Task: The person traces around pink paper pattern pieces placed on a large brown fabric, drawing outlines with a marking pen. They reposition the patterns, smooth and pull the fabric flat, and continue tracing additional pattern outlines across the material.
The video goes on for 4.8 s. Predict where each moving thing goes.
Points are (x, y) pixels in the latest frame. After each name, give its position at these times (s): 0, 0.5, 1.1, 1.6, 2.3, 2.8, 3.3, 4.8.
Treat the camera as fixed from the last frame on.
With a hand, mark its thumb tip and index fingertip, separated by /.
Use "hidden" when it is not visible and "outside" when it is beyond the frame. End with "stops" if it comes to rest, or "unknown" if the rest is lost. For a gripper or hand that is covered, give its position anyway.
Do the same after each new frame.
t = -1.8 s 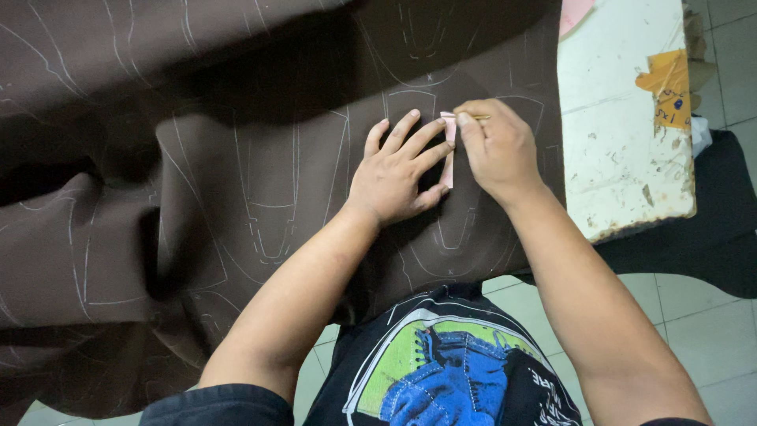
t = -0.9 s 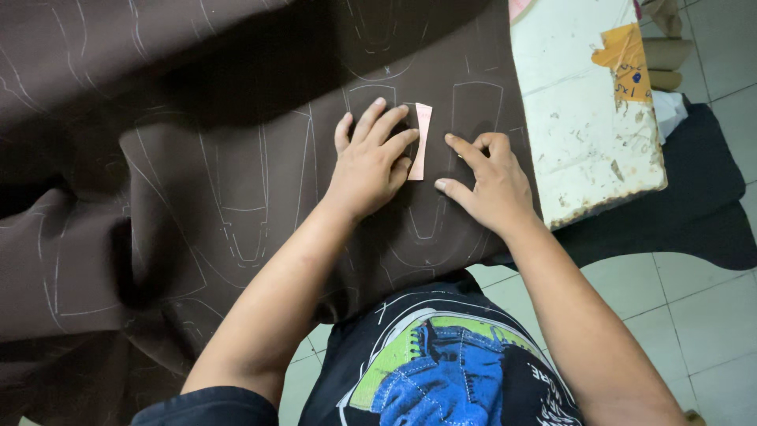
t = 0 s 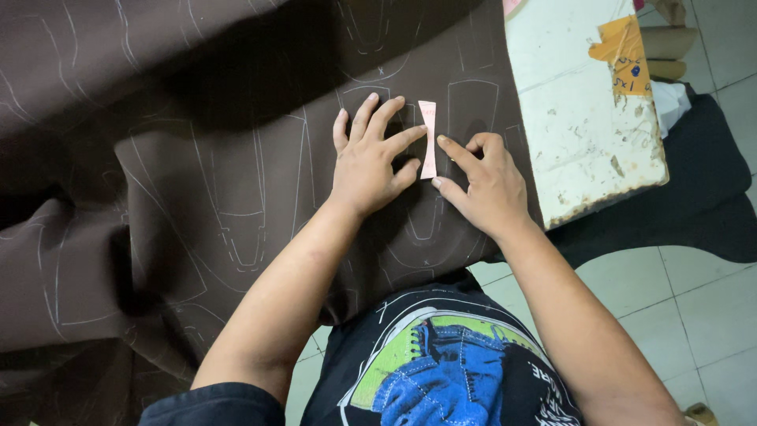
narrow pink hourglass pattern piece: (429, 140) (432, 131) (421, 138) (408, 138) (409, 139) (408, 144) (408, 140) (376, 160)
thin gold marking pen: hidden hidden (437, 112) (424, 110) (426, 113) (426, 119) (422, 125) (389, 131)
left hand: (416, 168)/(422, 134) (421, 164)/(424, 127) (411, 182)/(387, 132) (401, 189)/(368, 135) (402, 184)/(370, 136) (400, 187)/(393, 143) (402, 193)/(413, 160) (363, 197)/(373, 177)
right hand: (439, 186)/(443, 141) (444, 177)/(440, 141) (421, 135)/(423, 99) (408, 134)/(409, 101) (409, 137)/(410, 104) (410, 141)/(411, 107) (422, 134)/(411, 115) (384, 136)/(385, 130)

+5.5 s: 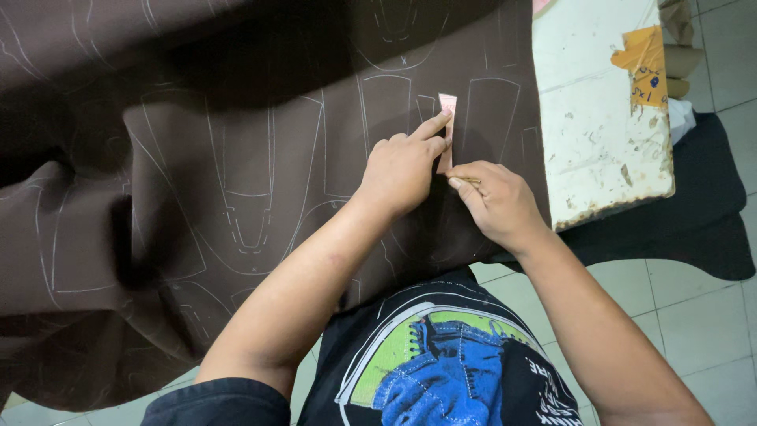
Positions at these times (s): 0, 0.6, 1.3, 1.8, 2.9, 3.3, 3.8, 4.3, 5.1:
narrow pink hourglass pattern piece: (448, 135) (438, 132) (428, 175) (529, 319) (456, 218) (448, 177) (432, 179) (428, 180) (425, 180)
thin gold marking pen: (465, 179) (457, 143) (503, 251) (535, 324) (476, 221) (477, 177) (447, 191) stops
large brown fabric: (259, 149) (259, 149) (259, 149) (189, 273) (190, 270) (179, 258) stops
left hand: (426, 165)/(439, 149) (427, 166)/(436, 126) (398, 240)/(403, 188) (377, 358)/(366, 306) (402, 181)/(418, 138) (398, 185)/(411, 143) (413, 209)/(423, 154) (413, 215)/(424, 155) (406, 207)/(424, 156)
right hand: (454, 184)/(450, 175) (448, 146)/(445, 138) (428, 199)/(444, 178) (522, 328)/(517, 328) (453, 235)/(464, 233) (440, 189)/(456, 188) (430, 206)/(438, 182) (428, 216)/(439, 169) (422, 215)/(438, 170)

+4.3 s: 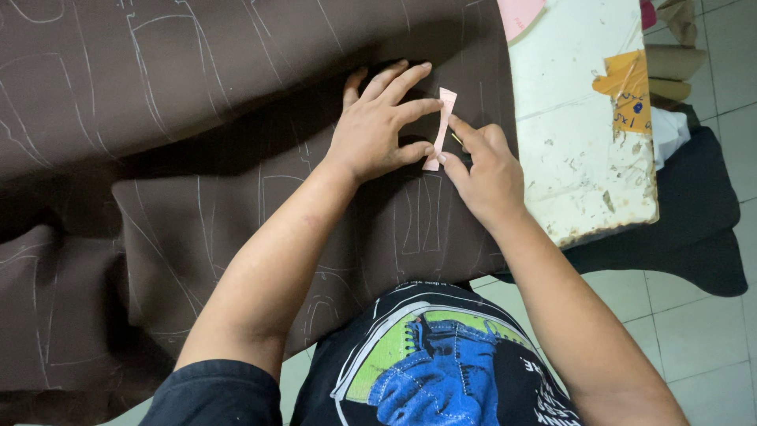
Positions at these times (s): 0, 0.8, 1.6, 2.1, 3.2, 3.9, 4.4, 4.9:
thin gold marking pen: (457, 138) (456, 140) (455, 140) (454, 140) (481, 138) (482, 87) (476, 90) (477, 102)
left hand: (429, 159)/(439, 107) (424, 152)/(439, 109) (423, 153)/(439, 108) (414, 144)/(437, 111) (425, 144)/(446, 109) (420, 146)/(444, 112) (424, 145)/(446, 110) (424, 151)/(446, 114)
right hand: (441, 160)/(452, 119) (437, 159)/(450, 120) (436, 161)/(448, 120) (435, 160)/(448, 120) (465, 136)/(466, 119) (479, 89)/(472, 79) (471, 89)/(469, 84) (469, 105)/(469, 99)

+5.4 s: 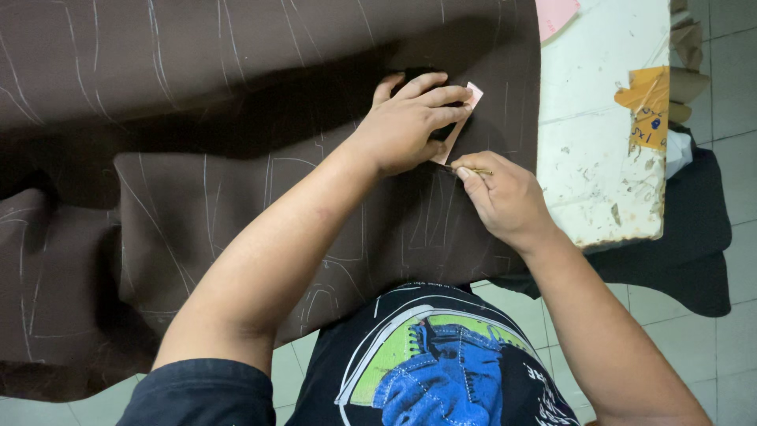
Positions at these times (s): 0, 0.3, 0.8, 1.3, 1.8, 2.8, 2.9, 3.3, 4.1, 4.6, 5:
narrow pink hourglass pattern piece: (458, 125) (459, 125) (469, 101) (457, 122) (458, 122) (468, 98) (463, 114) (466, 141) (518, 305) (515, 289) (501, 200)
thin gold marking pen: (465, 169) (464, 177) (541, 133) (458, 137) (450, 145) (521, 53) (499, 70) hidden hidden hidden hidden
large brown fabric: (254, 175) (254, 175) (254, 175) (254, 175) (254, 175) (254, 175) (254, 175) (253, 179) (244, 238) (217, 211) (213, 193)
left hand: (437, 151)/(466, 112) (437, 157)/(467, 113) (471, 149)/(462, 134) (472, 176)/(471, 152) (467, 179)/(470, 162) (468, 147)/(462, 105) (450, 152)/(463, 124) (371, 284)/(356, 245) (381, 370)/(349, 327) (340, 306)/(318, 268) (329, 278)/(311, 243)
right hand: (463, 172)/(457, 166) (449, 175)/(444, 166) (535, 130)/(529, 123) (458, 136)/(459, 135) (448, 144)/(452, 143) (525, 70)/(517, 54) (487, 99)/(497, 65) (489, 137)/(503, 130) (522, 307)/(520, 293) (523, 279)/(526, 256) (504, 184)/(517, 154)

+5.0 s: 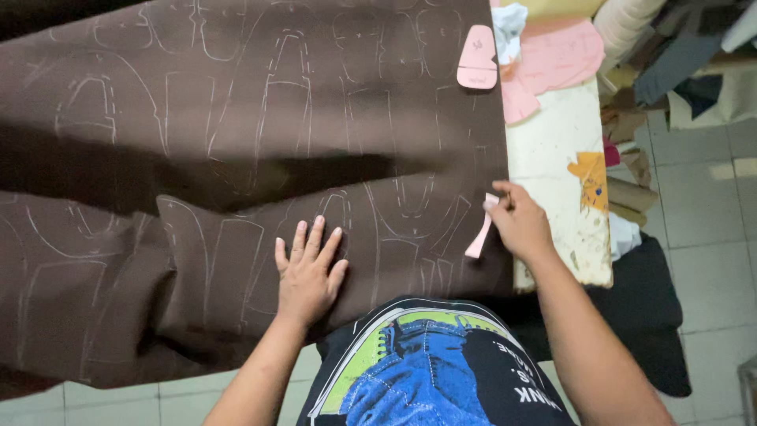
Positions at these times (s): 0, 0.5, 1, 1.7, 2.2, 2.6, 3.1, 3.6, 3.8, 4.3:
narrow pink hourglass pattern piece: (485, 226) (479, 157) (479, 157) (481, 149) (494, 105) stops
large brown fabric: (254, 195) (280, 194) stops
rounded pink tongue-shaped pattern piece: (477, 58) (477, 58) (481, 55) (533, 41) stops
left hand: (344, 263)/(336, 230) (395, 219)/(384, 198) (463, 131)/(462, 95) (484, 169)/(490, 130) (488, 124)/(498, 88) (479, 115)/(495, 91) (489, 121)/(495, 87) stops
right hand: (488, 207)/(498, 189) (474, 92)/(508, 52) (505, 84)/(518, 70) (560, 78)/(557, 56) (507, 110)/(504, 91) (502, 115)/(502, 93) (502, 114)/(501, 93) (505, 114)/(501, 93) (503, 116)/(501, 94) (512, 93)/(508, 87)

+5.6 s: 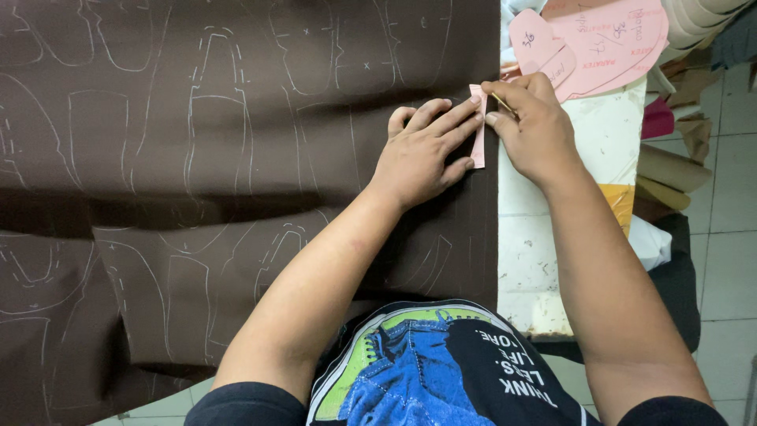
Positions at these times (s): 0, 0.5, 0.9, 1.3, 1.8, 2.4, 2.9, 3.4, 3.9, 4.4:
thin gold marking pen: (504, 104) (520, 87) (507, 83) (508, 89) (503, 124) (505, 171) (497, 174) (487, 171) (492, 149) (506, 114)
left hand: (466, 164)/(478, 115) (465, 165)/(478, 117) (470, 151)/(479, 112) (471, 149)/(480, 111) (472, 155)/(472, 136) (469, 154)/(473, 135) (469, 156)/(474, 135) (470, 158)/(476, 133) (477, 162)/(482, 103) (470, 170)/(482, 99)
right hand: (491, 118)/(488, 87) (515, 90)/(505, 81) (507, 85)/(502, 78) (503, 89)/(501, 85) (497, 126)/(498, 122) (500, 174)/(501, 169) (489, 177)/(490, 170) (481, 173)/(483, 167) (484, 153)/(485, 151) (503, 115)/(502, 110)

